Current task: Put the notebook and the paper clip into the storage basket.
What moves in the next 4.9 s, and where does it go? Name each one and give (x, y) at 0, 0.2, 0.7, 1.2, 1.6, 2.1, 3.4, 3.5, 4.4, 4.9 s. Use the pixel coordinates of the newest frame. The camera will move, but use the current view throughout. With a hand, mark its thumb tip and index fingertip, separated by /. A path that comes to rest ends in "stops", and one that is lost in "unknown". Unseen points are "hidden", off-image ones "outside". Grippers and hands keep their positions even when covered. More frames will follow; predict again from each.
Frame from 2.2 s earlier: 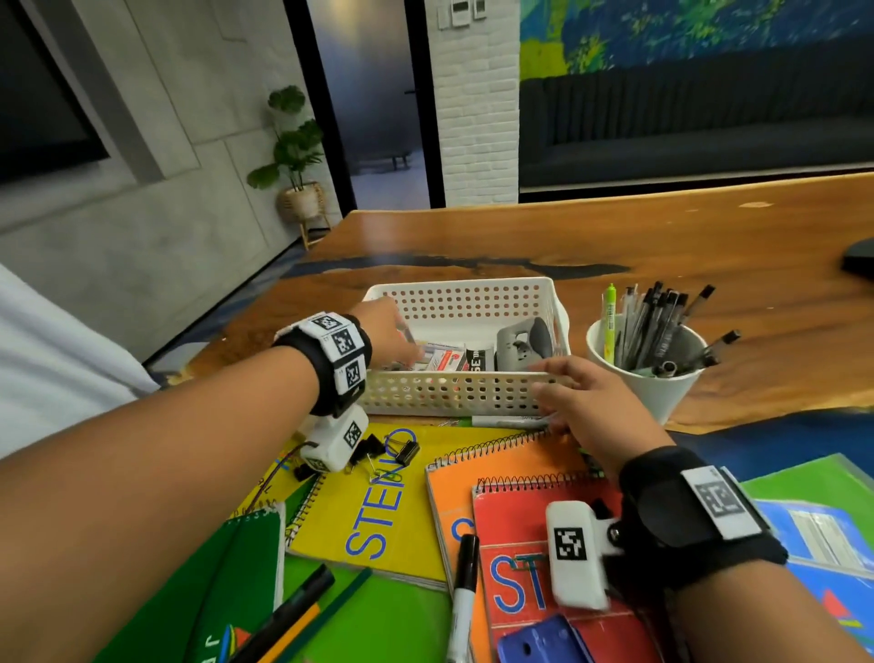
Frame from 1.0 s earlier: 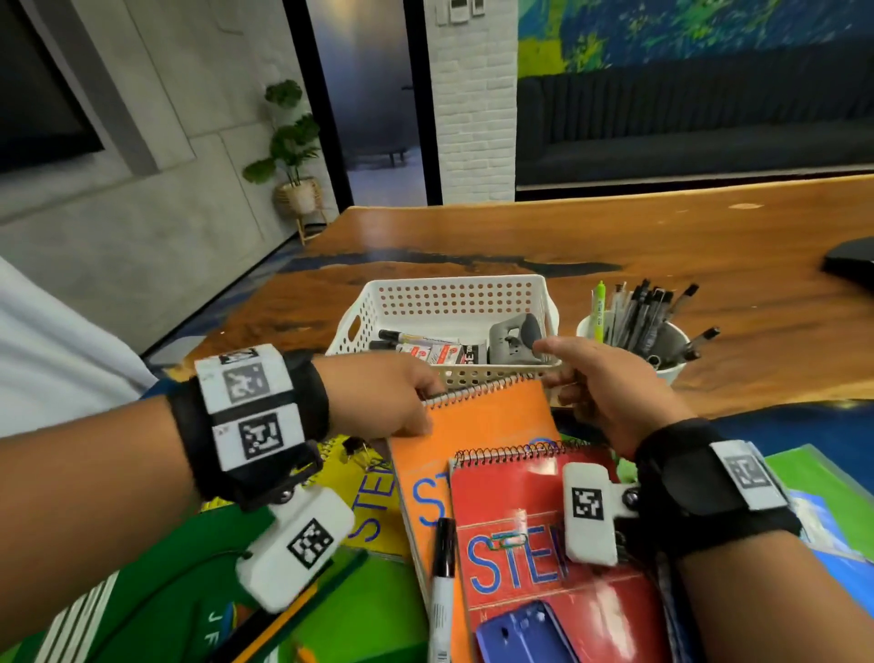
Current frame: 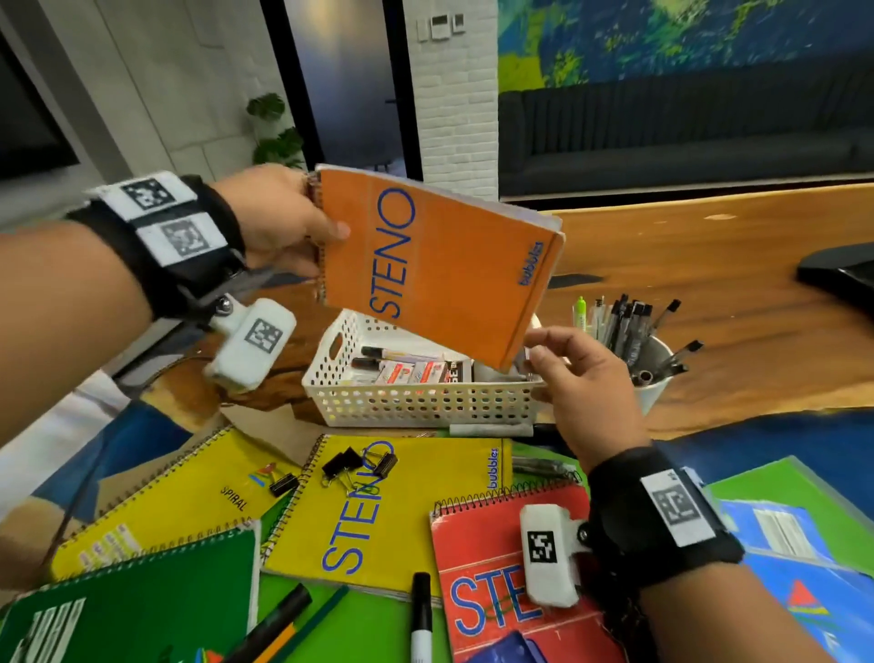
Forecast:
orange steno notebook: (434, 262) (441, 249) (441, 297) (447, 304) (447, 304) (447, 304) hidden hidden hidden hidden
red steno notebook: (512, 581) (512, 581) (512, 581) (512, 581) (460, 485) (393, 213) (446, 309) stops
white marker with black cap: (422, 626) (422, 626) (422, 626) (422, 626) (422, 626) (422, 626) (422, 626) (422, 626) (422, 626) (435, 291)
left hand: (349, 234)/(353, 221) (360, 243)/(373, 233) (394, 276)/(381, 258) (500, 543)/(502, 485) (410, 405)/(431, 381) (315, 223)/(309, 201) (402, 270)/(384, 236) (436, 319)/(430, 299) (366, 543)/(434, 504) (405, 301)/(402, 290)
right hand: (537, 351)/(525, 341) (518, 378)/(503, 364) (519, 376)/(504, 378) (599, 316)/(521, 376) (622, 309)/(520, 361) (510, 354)/(496, 391) (512, 383)/(498, 383) stops

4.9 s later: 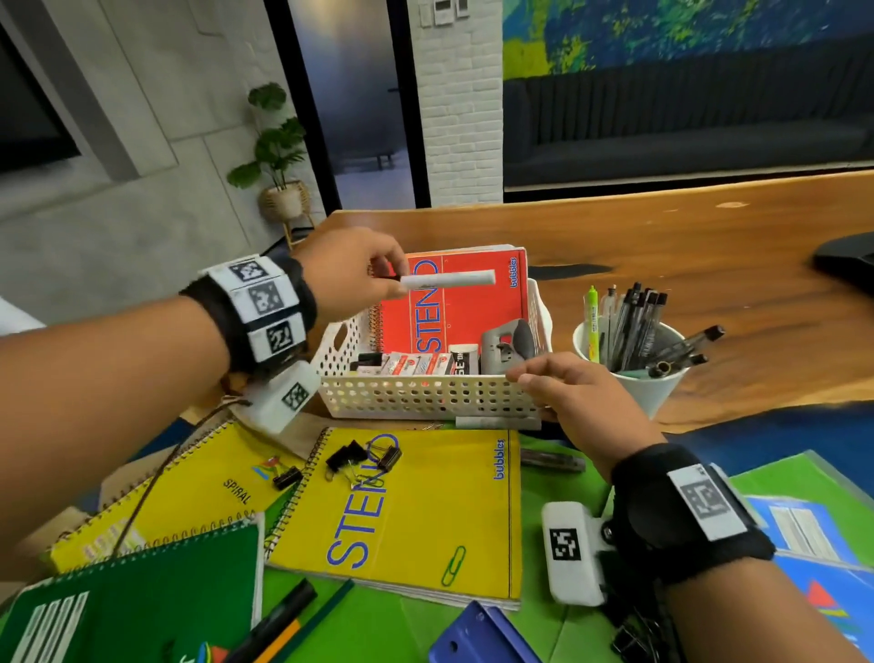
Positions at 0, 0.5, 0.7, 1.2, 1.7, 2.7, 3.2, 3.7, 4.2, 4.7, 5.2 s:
white marker with black cap: (440, 280) (413, 335) (406, 350) stops
black binder clip: (388, 459) (388, 459) (381, 463) (373, 302) hidden hidden hidden hidden hidden hidden hidden
black binder clip: (347, 455) (347, 455) (347, 455) (347, 455) (347, 455) (362, 357) stops
small black binder clip: (287, 478) (287, 478) (287, 478) (287, 478) (287, 478) (290, 476) (292, 475) (320, 353) hidden hidden hidden
dark green paper clip: (369, 483) (369, 483) (369, 483) (369, 483) (369, 483) (369, 483) (369, 483) (369, 483) (369, 483) (409, 518) (459, 562)
left hand: (409, 291)/(405, 280) (385, 403)/(382, 392) (379, 493)/(394, 444) (384, 315)/(373, 308) (389, 303)/(364, 314) (379, 329)/(367, 328) (295, 490)/(292, 457) (317, 362)/(334, 354) (388, 435)/(378, 432) (355, 493)/(361, 500) (478, 583)/(473, 549)
right hand: (523, 377)/(509, 378) (522, 378)/(508, 380) (523, 378)/(509, 380) (524, 377)/(509, 380) (524, 377)/(509, 381) (503, 393)/(496, 375) (505, 387)/(496, 373) stops

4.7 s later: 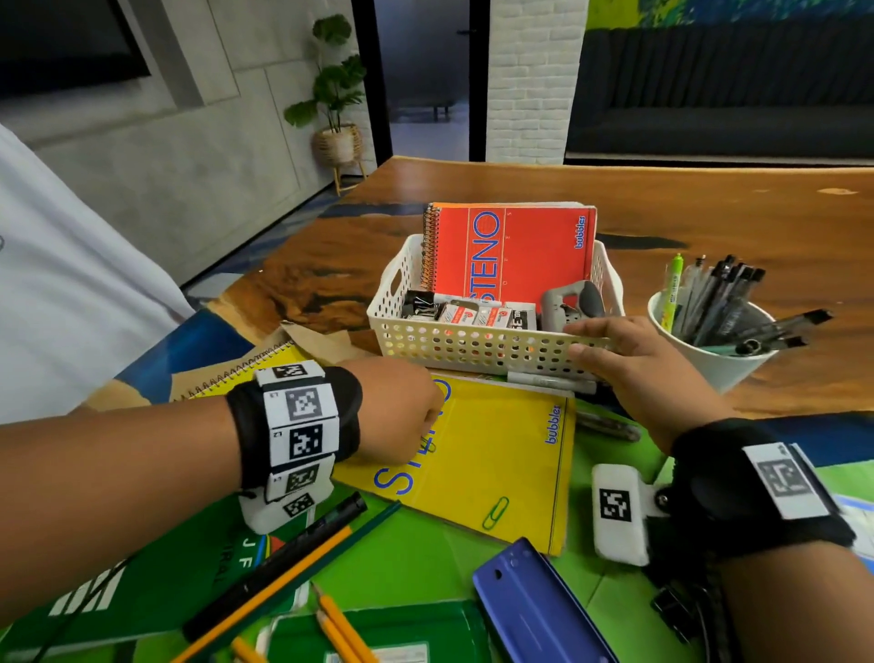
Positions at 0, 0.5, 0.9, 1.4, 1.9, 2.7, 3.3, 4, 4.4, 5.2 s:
dark green paper clip: (455, 464) (505, 503) hidden hidden hidden hidden hidden hidden hidden hidden
green paper clip: (496, 513) (496, 513) (538, 514) (543, 508) (439, 428) (296, 319) (301, 326) (353, 349) (376, 365) hidden
small red and white paper clip box: (459, 314) (459, 314) (459, 314) (459, 314) (459, 314) (452, 297) (446, 284) (428, 406) (431, 413) (427, 388)
left hand: (406, 425)/(410, 433) (522, 525)/(519, 495) (499, 515)/(510, 513) (539, 516)/(564, 500) (523, 518)/(536, 520) (315, 317)/(322, 311) (326, 329)/(328, 313) (383, 356)/(367, 330) (395, 367)/(393, 348) (390, 362)/(393, 330)
right hand: (567, 345)/(562, 330) (567, 344)/(561, 329) (567, 347)/(561, 332) (570, 346)/(559, 327) (567, 347)/(560, 330) (456, 303)/(472, 295) (451, 286)/(459, 260) (434, 408)/(418, 349) (430, 416)/(418, 366) (433, 380)/(435, 351)

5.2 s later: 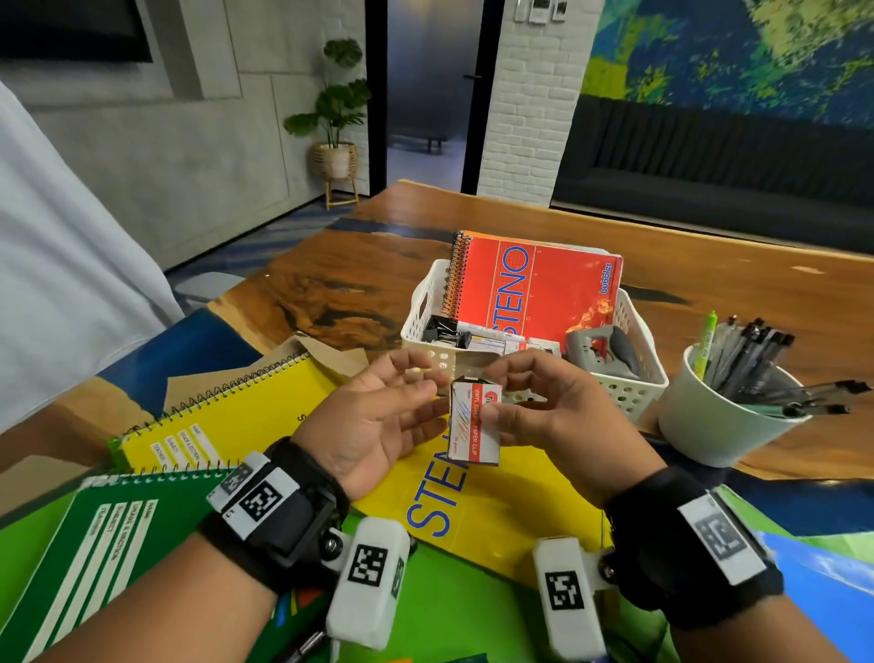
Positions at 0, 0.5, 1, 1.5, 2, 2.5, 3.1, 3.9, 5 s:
small red and white paper clip box: (475, 421) (470, 428) (463, 448) (461, 448) (464, 450) (478, 435) (485, 312) (493, 347) (493, 347)
black marker: (307, 643) (307, 643) (307, 643) (307, 643) (307, 643) (307, 643) (307, 643) (360, 590) (502, 324)
left hand: (440, 389)/(441, 356) (449, 398)/(461, 387) (443, 413)/(454, 404) (446, 403)/(444, 405) (447, 399)/(453, 404) (462, 422)/(467, 401) (475, 301)/(480, 288) (409, 577)/(382, 541) outside/(403, 650)
right hand: (484, 413)/(487, 383) (479, 413)/(484, 378) (469, 439)/(470, 408) (467, 436)/(465, 410) (470, 439)/(464, 408) (483, 421)/(483, 401) (557, 375)/(550, 363) stops

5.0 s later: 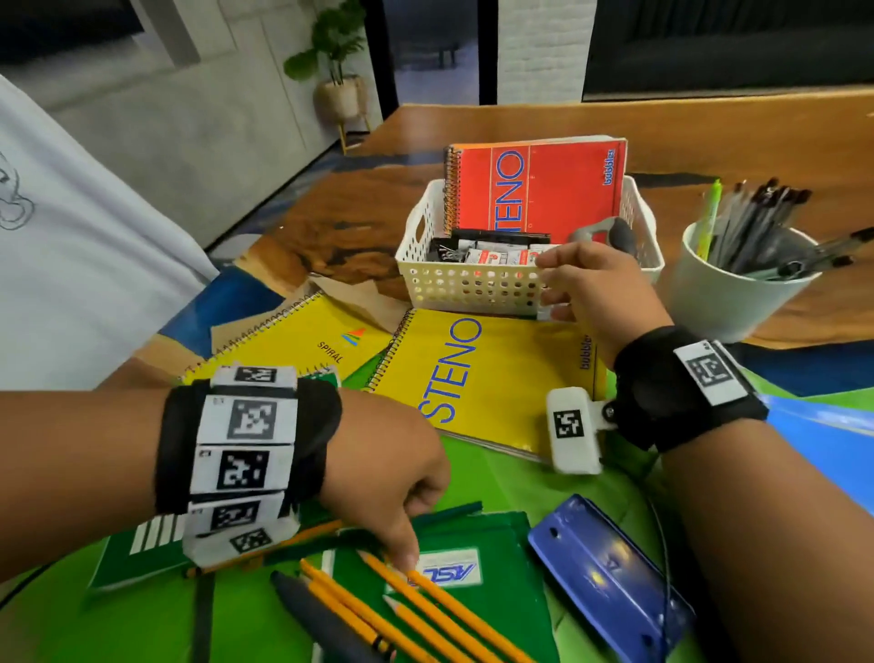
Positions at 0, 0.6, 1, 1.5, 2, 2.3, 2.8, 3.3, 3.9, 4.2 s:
bunch of yellow and green pencils: (321, 535) (335, 502) (377, 452) (455, 556) (399, 280) (424, 146) (458, 182) (455, 182) (422, 158) (441, 181)
left hand: (424, 557)/(411, 506) (394, 509)/(382, 473) (458, 394)/(439, 411) (475, 590)/(459, 557) (426, 302)/(406, 308) (445, 106)/(447, 141) (492, 186)/(487, 187) (483, 185)/(472, 194) (461, 126)/(458, 149) (472, 156)/(472, 168)

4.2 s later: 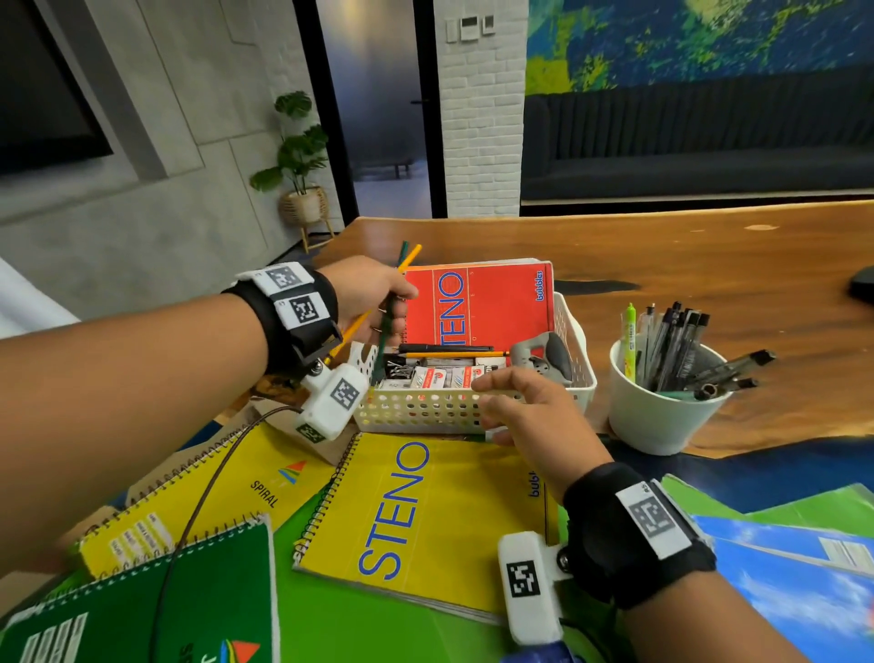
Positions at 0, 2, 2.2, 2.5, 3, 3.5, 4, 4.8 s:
bunch of yellow and green pencils: (384, 306) (443, 356) stops
blue hole punch: outside outside (531, 525) (518, 420) (510, 348) (487, 358) (491, 372) (504, 362)

